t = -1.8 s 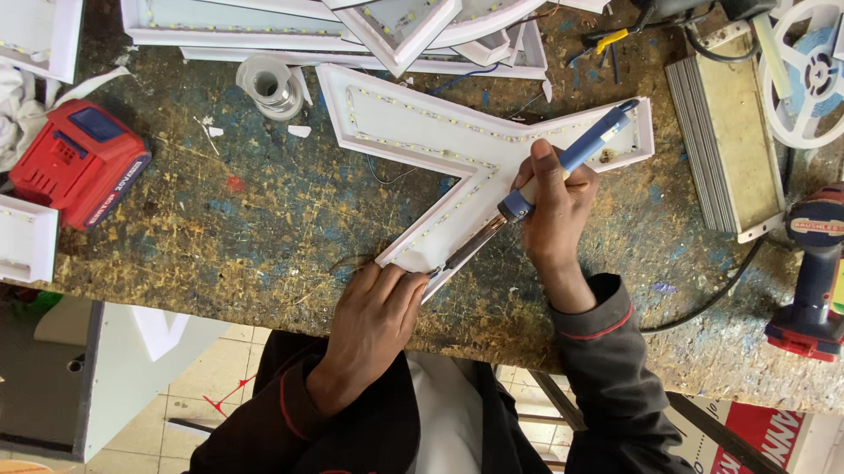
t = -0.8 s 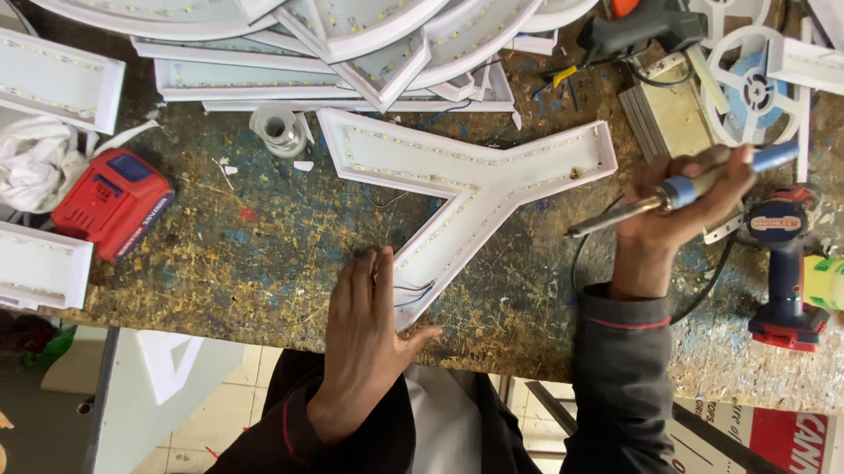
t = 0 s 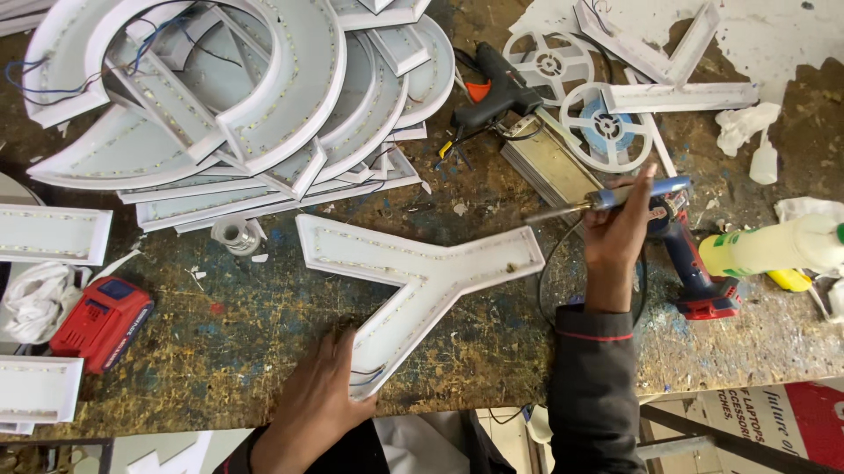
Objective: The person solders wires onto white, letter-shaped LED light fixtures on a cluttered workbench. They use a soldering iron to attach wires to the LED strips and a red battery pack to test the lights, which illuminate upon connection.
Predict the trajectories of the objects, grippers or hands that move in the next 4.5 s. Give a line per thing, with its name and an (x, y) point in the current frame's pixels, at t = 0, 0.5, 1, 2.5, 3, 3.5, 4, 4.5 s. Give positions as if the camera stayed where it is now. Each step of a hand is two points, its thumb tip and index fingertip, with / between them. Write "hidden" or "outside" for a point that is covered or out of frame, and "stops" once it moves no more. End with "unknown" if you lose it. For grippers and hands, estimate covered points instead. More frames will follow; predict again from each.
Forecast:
white Y-shaped LED letter: (438, 273) (395, 336) (418, 373) (398, 368) stops
blue-handled soldering iron: (609, 199) (571, 243) (521, 212) stops
red battery pack: (103, 324) (103, 324) (103, 324) (171, 304) (198, 307) (240, 289) stops
left hand: (376, 396)/(350, 327) (254, 388)/(288, 334) (292, 352)/(322, 311) (199, 310)/(132, 293) (176, 302)/(159, 298) (236, 322)/(250, 316) (242, 329)/(259, 315) (231, 330)/(225, 305)
right hand: (649, 174)/(615, 190) (552, 266)/(555, 261) (520, 278)/(532, 222) (295, 310)/(303, 290) (287, 305)/(282, 302) (269, 318)/(275, 314) (283, 300)/(290, 297) (296, 313)/(282, 302)

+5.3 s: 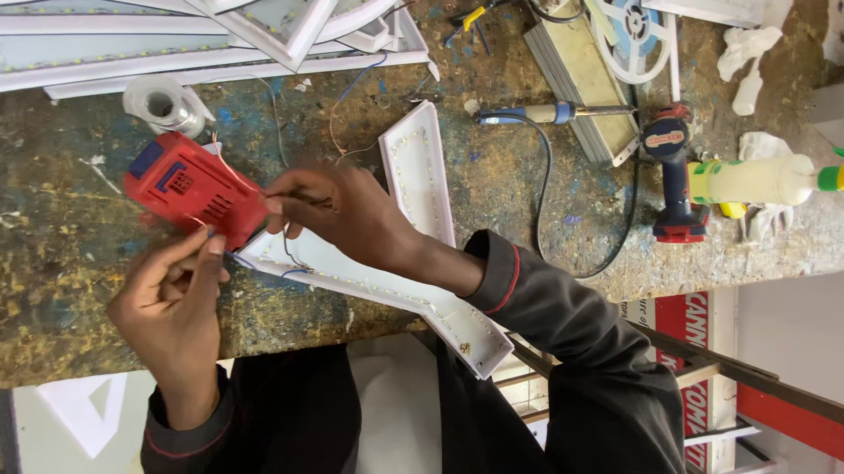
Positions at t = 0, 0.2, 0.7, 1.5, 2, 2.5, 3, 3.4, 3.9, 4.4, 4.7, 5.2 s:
left hand: (219, 244)/(206, 229) (206, 252)/(197, 247) (221, 246)/(215, 240) (229, 246)/(224, 243) (228, 246)/(227, 247) (224, 239)/(222, 245) (233, 237)/(222, 240) (233, 255)/(234, 241) (235, 250)/(235, 248) (232, 246)/(238, 246) (230, 251)/(243, 245) (239, 249)/(245, 238)
right hand: (267, 207)/(261, 210) (251, 213)/(248, 215) (237, 213)/(250, 225) (231, 210)/(256, 222) (232, 209)/(255, 219) (232, 204)/(252, 217) (228, 205)/(252, 216) (229, 207)/(253, 217) (229, 204)/(250, 216) (232, 206)/(252, 219) (233, 205)/(253, 217) (224, 208)/(256, 217)

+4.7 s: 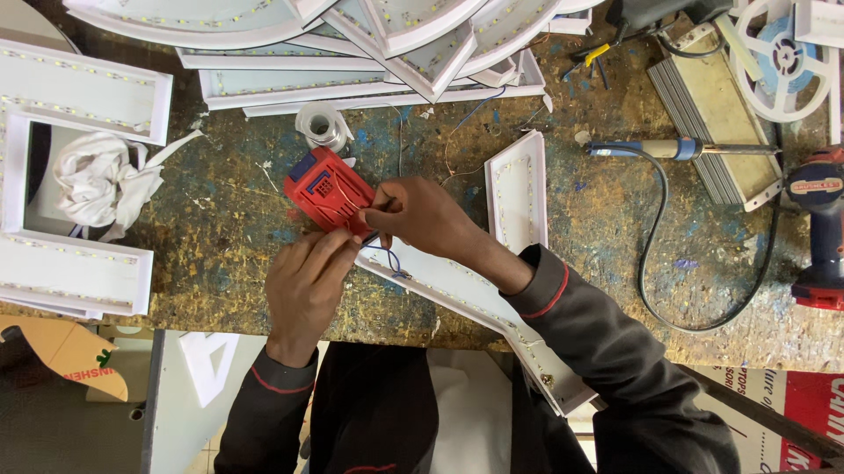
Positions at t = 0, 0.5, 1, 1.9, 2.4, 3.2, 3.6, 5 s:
right hand: (360, 208)/(371, 220) (352, 210)/(373, 221) (354, 209)/(383, 226) (368, 216)/(386, 242) (365, 215)/(390, 234) (357, 208)/(377, 218) (359, 206)/(380, 216) (358, 216)/(374, 213)

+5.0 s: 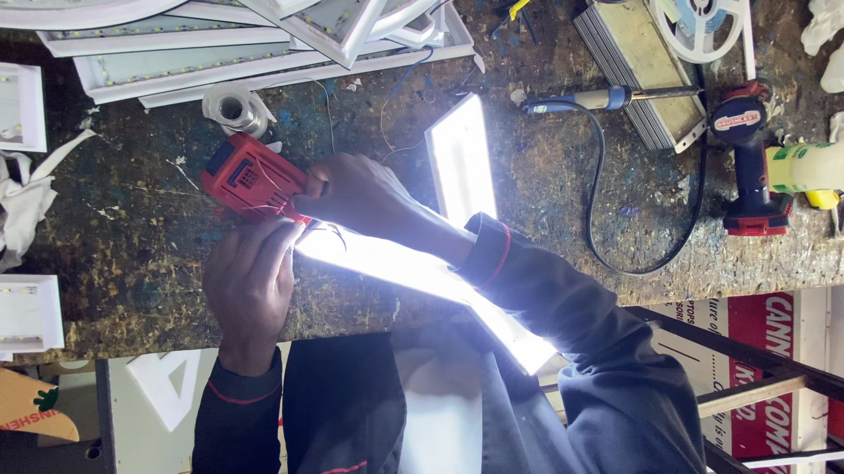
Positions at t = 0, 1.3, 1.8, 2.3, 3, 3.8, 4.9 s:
white Y-shaped LED letter: (451, 276) (466, 265) (565, 321) outside outside outside outside
red battery pack: (255, 179) (255, 179) (255, 179) (255, 179) (255, 179) (255, 179) (206, 185)
white C-shaped LED letter: outside outside outside outside outside outside (490, 153)
left hand: (292, 229)/(303, 223) (297, 243)/(297, 238) (304, 298)/(302, 281) (341, 220)/(335, 193) outside outside (252, 237)/(241, 187)
right hand: (289, 206)/(309, 202) (449, 340)/(502, 257) (590, 378)/(619, 319) outside outside outside (511, 307)/(497, 283)

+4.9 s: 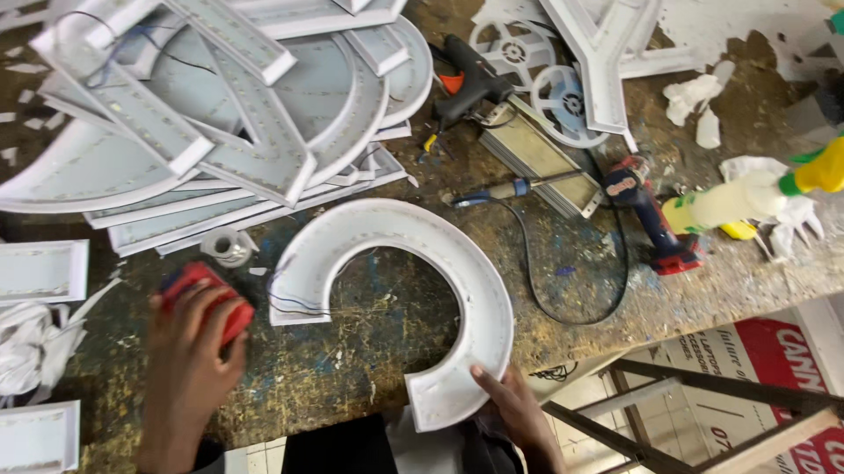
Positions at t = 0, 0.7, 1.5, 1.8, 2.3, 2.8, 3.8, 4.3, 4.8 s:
blue-handled soldering iron: (512, 188) (490, 196) (524, 204) (387, 212) (356, 222) (339, 220) (332, 224) (343, 220) (337, 224)
white C-shaped LED letter: (446, 244) (446, 234) (435, 230) (416, 224) (398, 222) (405, 230) stops
left hand: (244, 340)/(234, 299) (304, 337)/(299, 299) (316, 341)/(295, 338) (301, 316)/(291, 310) (302, 306)/(303, 304) stops
right hand: (473, 370)/(465, 353) (520, 190)/(495, 171) (570, 166)/(571, 185) (414, 182)/(414, 194) (384, 199)/(390, 208) (370, 198)/(375, 209) (360, 201)/(365, 213) (370, 196)/(374, 207) (365, 201)/(369, 213)

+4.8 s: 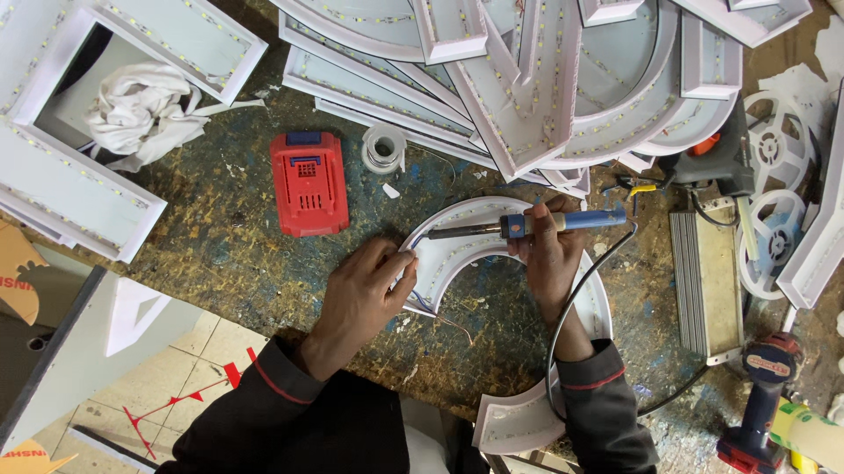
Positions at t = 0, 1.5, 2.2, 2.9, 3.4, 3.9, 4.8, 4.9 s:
blue-handled soldering iron: (522, 225) (531, 241) (531, 241) (525, 243) (528, 243) (538, 239) stops
white C-shaped LED letter: (527, 238) (525, 229) (530, 227) (533, 227) (540, 228) stops
right hand: (541, 204)/(531, 215) (549, 221)/(537, 230) (547, 223)/(544, 232) (538, 223)/(535, 234) (539, 225)/(535, 234) (555, 219)/(546, 229) (550, 217)/(541, 230) (548, 216)/(541, 229)

